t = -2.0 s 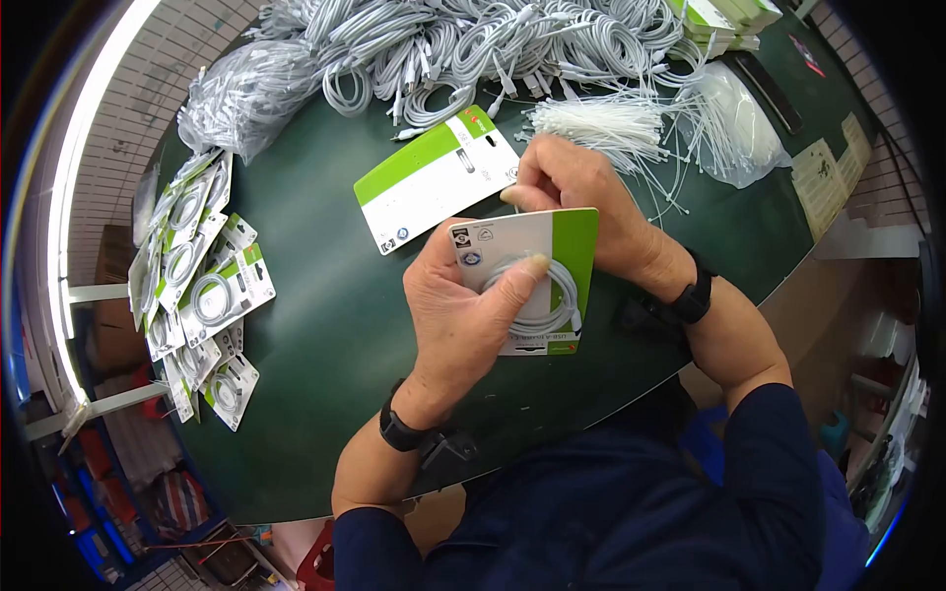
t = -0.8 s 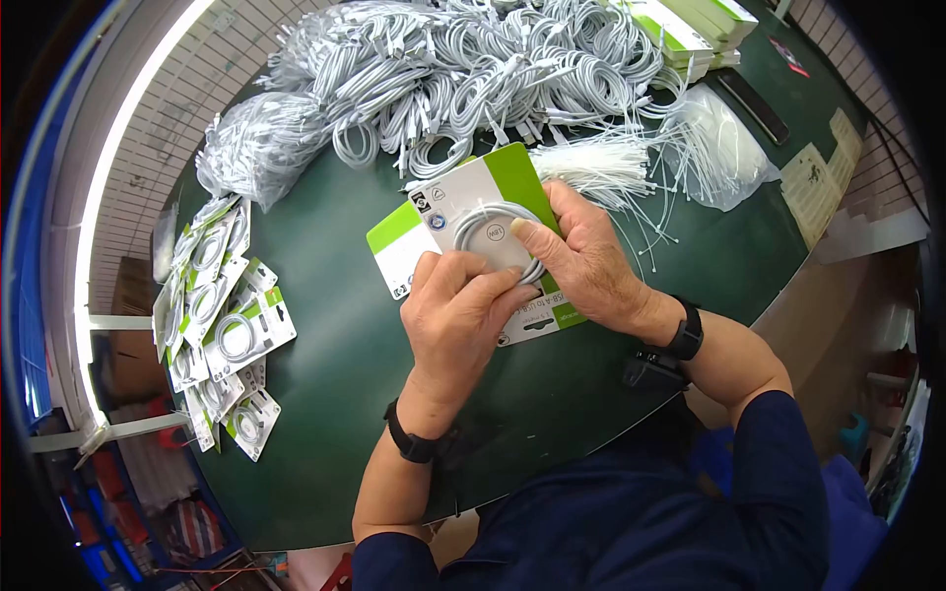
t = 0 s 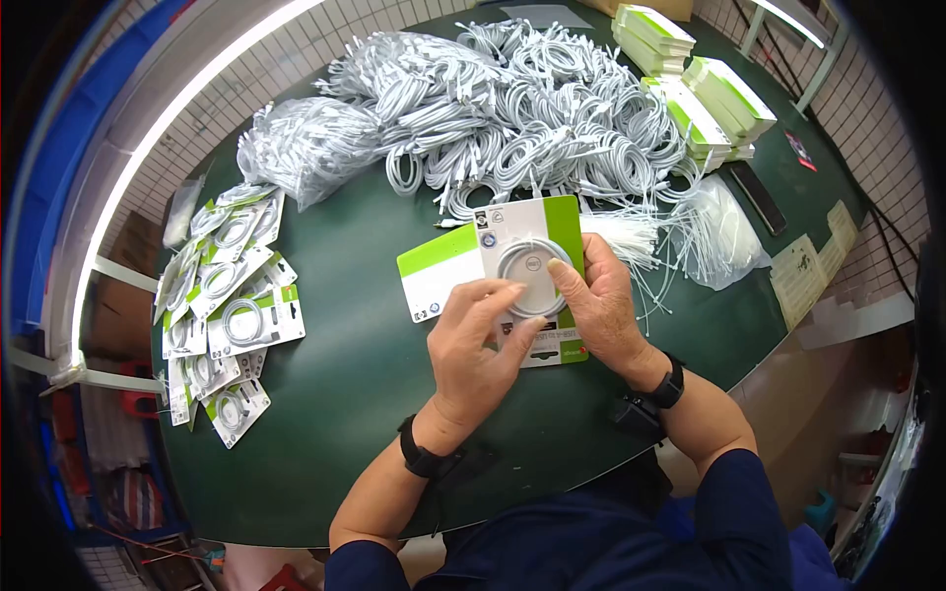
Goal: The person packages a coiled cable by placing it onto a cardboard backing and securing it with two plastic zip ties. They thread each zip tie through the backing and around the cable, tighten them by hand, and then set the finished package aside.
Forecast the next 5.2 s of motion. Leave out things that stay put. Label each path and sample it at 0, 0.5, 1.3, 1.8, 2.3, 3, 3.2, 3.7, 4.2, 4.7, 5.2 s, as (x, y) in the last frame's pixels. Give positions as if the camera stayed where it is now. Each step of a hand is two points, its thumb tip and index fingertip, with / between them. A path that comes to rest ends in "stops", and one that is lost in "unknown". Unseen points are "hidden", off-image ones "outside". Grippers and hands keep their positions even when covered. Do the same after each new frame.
green and white card with coiled cable attached: (532, 281) (513, 302) (409, 293) (173, 316) stops
coiled white cable: (404, 168) (404, 168) (404, 168) (404, 168) (395, 165) (383, 221) (474, 298) (511, 327) (531, 277) (478, 257) (502, 270)
left hand: (533, 322)/(516, 285) (498, 292)/(462, 246) (374, 326)/(374, 319) (303, 290)/(302, 271) (396, 166)/(392, 178) (352, 217)/(374, 218) (438, 245)/(458, 265) (499, 270)/(501, 303) (500, 294)/(458, 252) (428, 260)/(470, 267) (482, 284)/(515, 289)
right hand: (550, 262)/(550, 256) (533, 291)/(537, 278) (542, 289)/(528, 276) (509, 332)/(505, 326) (513, 335)/(513, 329) (520, 319)/(517, 315) (557, 286)/(549, 265) (535, 294)/(519, 314) (548, 302)/(537, 280) (544, 318)/(540, 291) (545, 274)/(511, 301)

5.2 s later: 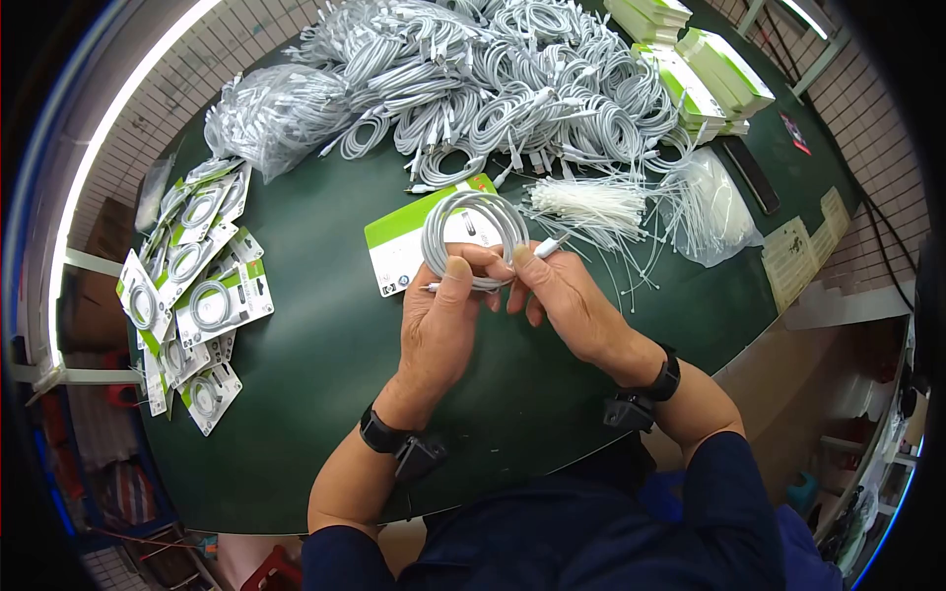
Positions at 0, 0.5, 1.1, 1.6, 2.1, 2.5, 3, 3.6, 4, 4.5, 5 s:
coiled white cable: (473, 241) (480, 259) (458, 311) (456, 310) (461, 324) (460, 319) (471, 274) (485, 246) (482, 255) (470, 266) (491, 292)
left hand: (449, 257)/(488, 262) (410, 236)/(458, 271) (406, 246)/(457, 246) (454, 272)/(456, 291) (460, 275)/(459, 292) (453, 265)/(456, 264) (413, 250)/(362, 204) (528, 310)/(523, 236) (513, 306)/(523, 287) (488, 325)/(508, 309) (495, 350)/(520, 330)
right hand: (521, 245)/(484, 274) (527, 233)/(480, 246) (489, 290)/(469, 318) (483, 288)/(472, 304) (479, 310)/(473, 340) (476, 312)/(479, 336) (503, 262)/(482, 284) (524, 247)/(502, 206) (528, 283)/(507, 204) (497, 301)/(463, 276) (528, 348)/(503, 310)

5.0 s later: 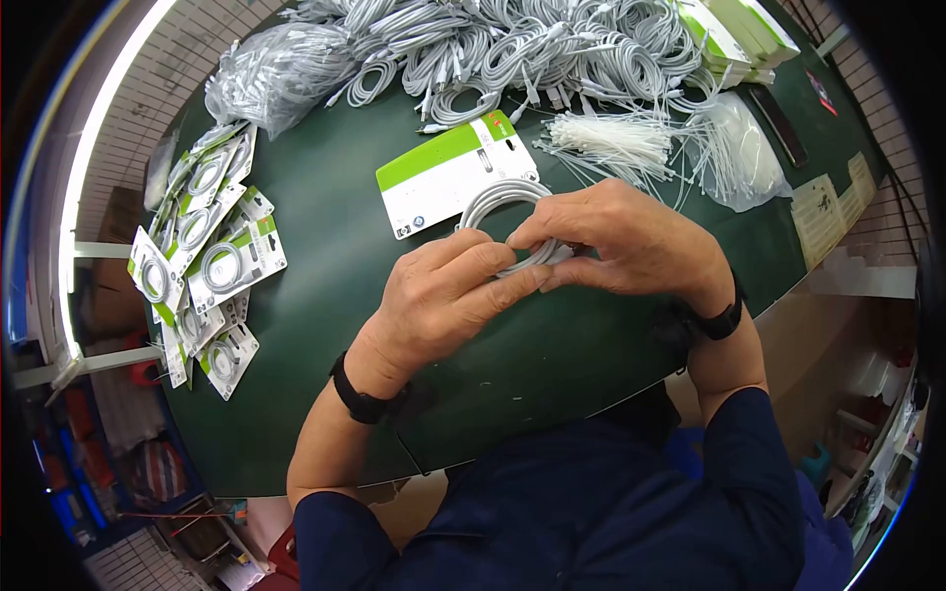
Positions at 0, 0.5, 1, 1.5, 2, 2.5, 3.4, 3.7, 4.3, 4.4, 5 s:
green and white backing card: (455, 174) (455, 174) (455, 174) (461, 163) (467, 163) (449, 122) (492, 247) (478, 256) (468, 269) (474, 250) (474, 228)
coiled white cable: (510, 226) (505, 213) (525, 159) (541, 135) (553, 121) (572, 103) (505, 174) (504, 185) (485, 234) (491, 221) (493, 209)
left hand: (516, 290)/(543, 266) (500, 274)/(529, 258) (476, 206)/(464, 162) (464, 217)/(440, 144) (449, 198)/(442, 144) (403, 145)/(404, 135) (469, 250)/(461, 237) (497, 331)/(493, 306) (472, 295)/(488, 266) (479, 282)/(496, 249) (466, 226)/(486, 210)
right hand: (552, 286)/(523, 246) (539, 269)/(538, 247) (545, 214)/(550, 196) (555, 189)/(559, 168) (561, 177)/(567, 155) (574, 158)/(580, 136) (516, 233)/(519, 214) (516, 243)/(518, 226) (518, 283)/(511, 277) (519, 271)/(512, 261) (508, 262)/(506, 245)

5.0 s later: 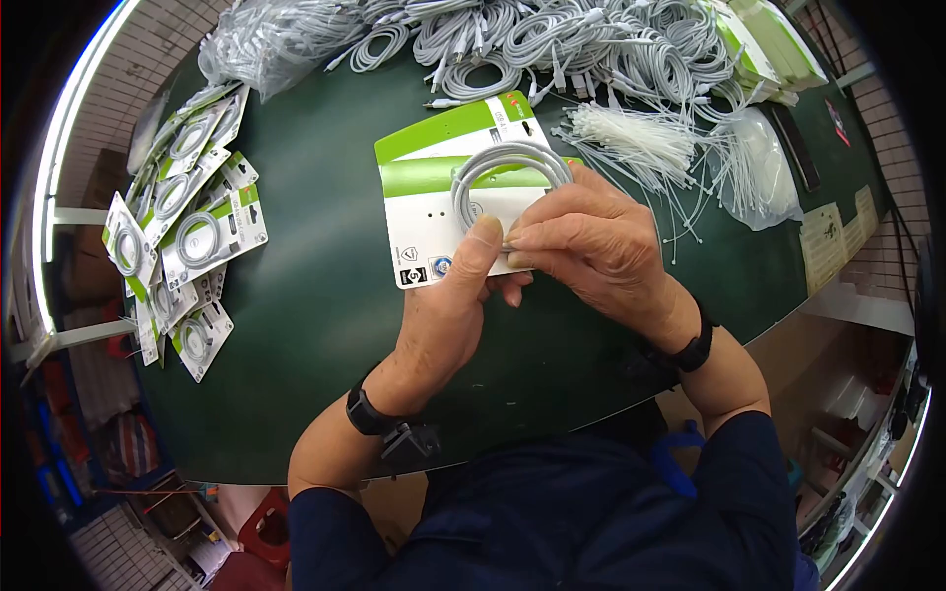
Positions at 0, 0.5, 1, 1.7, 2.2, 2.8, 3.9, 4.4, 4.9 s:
green and white backing card: (489, 217) (474, 222) (469, 229) (473, 228) (481, 193) (412, 161) (436, 171) (452, 183) (461, 194)
coiled white cable: (513, 198) (493, 212) (493, 212) (490, 216) (479, 185) (395, 157) (417, 170) (430, 194) (443, 215)
left hand: (483, 215)/(502, 198) (479, 216)/(479, 200) (474, 206)/(484, 199) (473, 213)/(467, 188) (461, 178)/(454, 157) (384, 156)/(380, 145) (406, 166)/(395, 151) (417, 183)/(398, 162) (429, 211)/(410, 180)
right hand: (523, 259)/(525, 241) (499, 278)/(493, 255) (506, 273)/(496, 251) (499, 274)/(494, 257) (517, 252)/(514, 225) (596, 191)/(611, 185) (602, 194)/(613, 191) (619, 179)/(623, 161) (619, 151)/(615, 145)

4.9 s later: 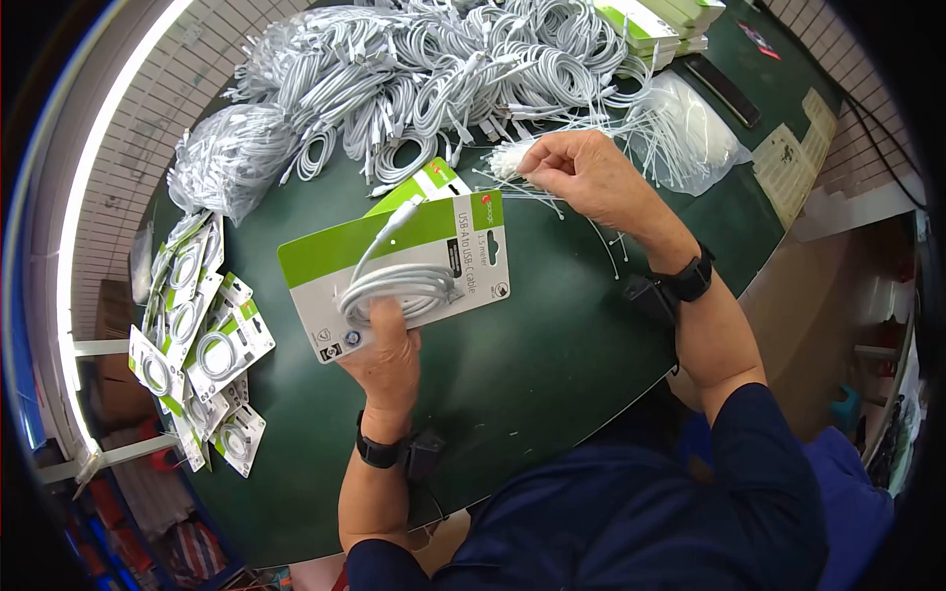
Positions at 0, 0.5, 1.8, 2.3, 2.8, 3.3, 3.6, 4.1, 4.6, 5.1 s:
green and white backing card: (402, 273) (512, 374) (524, 382) (548, 418) (549, 418) (547, 416) (546, 415) (544, 413) (437, 282) (436, 211)
coiled white cable: (396, 294) (542, 400) (587, 375) hidden hidden hidden hidden hidden (474, 319) (432, 217)
white plastic zip tie: (520, 177) (534, 218) (485, 240) (524, 328) (528, 348) (524, 337) (523, 343) (524, 367) (459, 345) (444, 275)
left hand: (384, 294)/(362, 273) (498, 383)/(497, 347) (501, 392)/(506, 357) (517, 418)/(532, 392) (518, 414)/(533, 395) (519, 417)/(532, 393) (520, 413)/(532, 392) (516, 413)/(528, 385) (445, 304)/(428, 283) (420, 218)/(400, 198)
right hand: (533, 181)/(529, 176) (518, 193)/(498, 193) (495, 236)/(491, 230) (506, 355)/(500, 338) (510, 374)/(506, 355) (503, 371)/(511, 344) (506, 370)/(511, 354) (526, 389)/(519, 372) (538, 193)/(547, 153) (484, 278)/(456, 270)

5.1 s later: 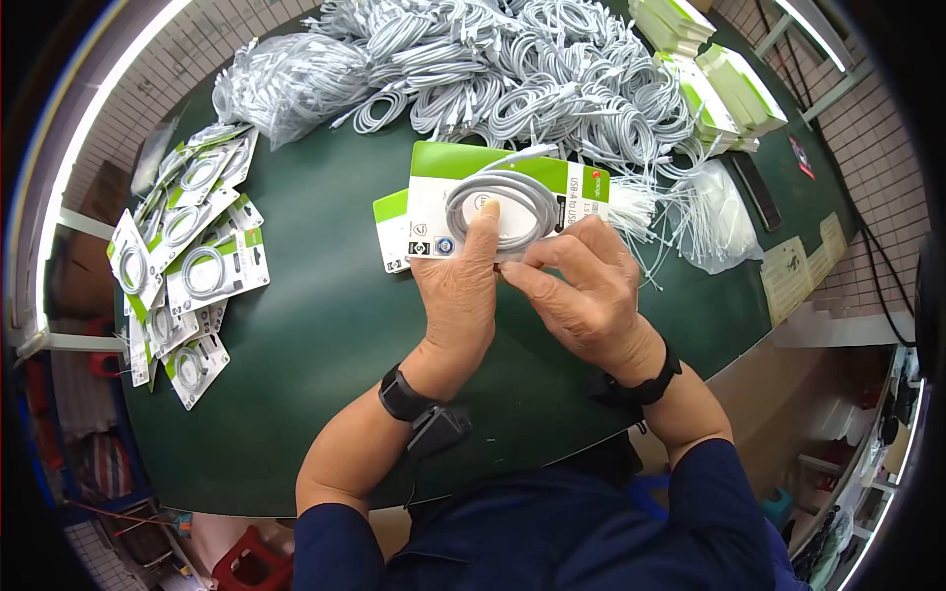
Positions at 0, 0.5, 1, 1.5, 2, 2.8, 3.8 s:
green and white backing card: (507, 207) (506, 212) (505, 218) (511, 230) (513, 210) stops
coiled white cable: (501, 211) (503, 211) (508, 215) (514, 216) (525, 215) (521, 221) (519, 227)
white plastic zip tie: (498, 267) (495, 288) (505, 265) (527, 255) (512, 277) stops
left hand: (491, 207)/(476, 182) (493, 213)/(476, 193) (497, 224)/(484, 207) (508, 232)/(497, 207) (509, 218)/(498, 188) (509, 223)/(497, 177) (507, 221)/(493, 174)
right hand: (531, 283)/(515, 267) (501, 299)/(506, 289) (516, 270)/(516, 259) (517, 258)/(525, 251) (525, 289)/(529, 277) (520, 304)/(529, 292) (517, 332)/(530, 321)

